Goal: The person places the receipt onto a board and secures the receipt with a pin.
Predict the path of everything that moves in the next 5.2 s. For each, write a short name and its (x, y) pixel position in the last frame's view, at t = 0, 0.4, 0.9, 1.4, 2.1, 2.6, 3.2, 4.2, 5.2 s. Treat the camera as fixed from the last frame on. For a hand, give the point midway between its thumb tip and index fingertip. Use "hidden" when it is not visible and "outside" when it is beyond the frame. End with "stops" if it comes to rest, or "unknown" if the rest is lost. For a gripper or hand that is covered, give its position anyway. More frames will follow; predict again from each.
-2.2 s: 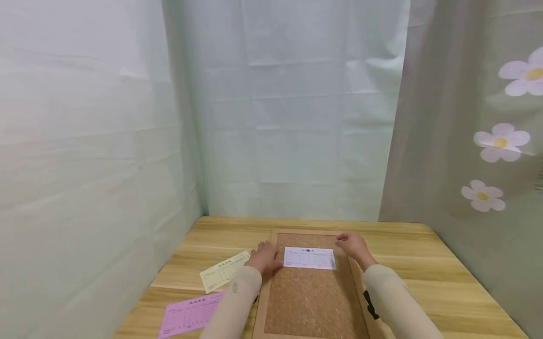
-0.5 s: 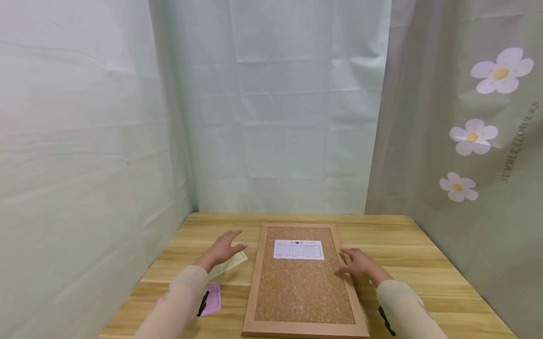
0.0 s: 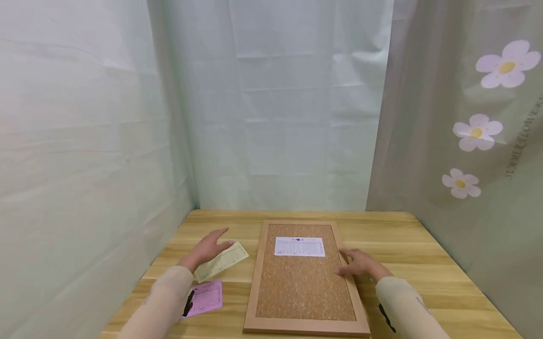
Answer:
yellow receipt: (222, 262) (222, 262) (222, 262) (222, 262) (221, 262) (221, 261) (219, 258) (228, 243) (250, 231)
left hand: (221, 236) (208, 239) (195, 248) unknown

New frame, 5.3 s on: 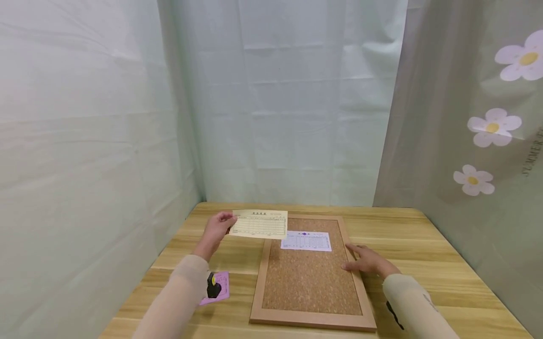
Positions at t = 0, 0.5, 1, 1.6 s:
yellow receipt: (259, 224) (270, 225) (285, 233) (296, 240)
left hand: (226, 217) (237, 220) (252, 226) (263, 232)

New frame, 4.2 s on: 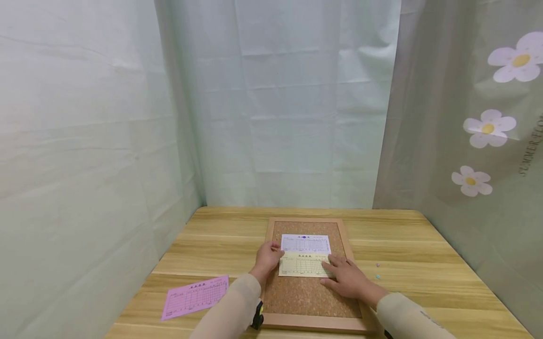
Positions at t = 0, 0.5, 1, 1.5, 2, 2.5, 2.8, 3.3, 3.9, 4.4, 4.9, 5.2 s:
left hand: (272, 251) (274, 254) (276, 264) stops

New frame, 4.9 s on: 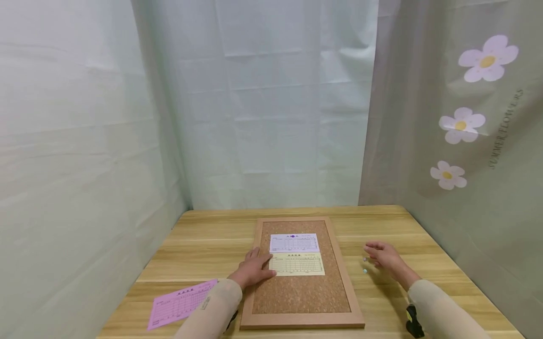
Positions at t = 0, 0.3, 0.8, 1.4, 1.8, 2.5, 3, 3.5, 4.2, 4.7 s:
pink push pin: (365, 259) (365, 259) (365, 259) (365, 258) (365, 259) (364, 259) (364, 259) (364, 259) (365, 256) (358, 244)
right hand: (358, 247) (359, 249) (358, 255) (357, 259) (356, 260) (356, 261) (356, 262) (356, 261) (359, 258) (351, 246)

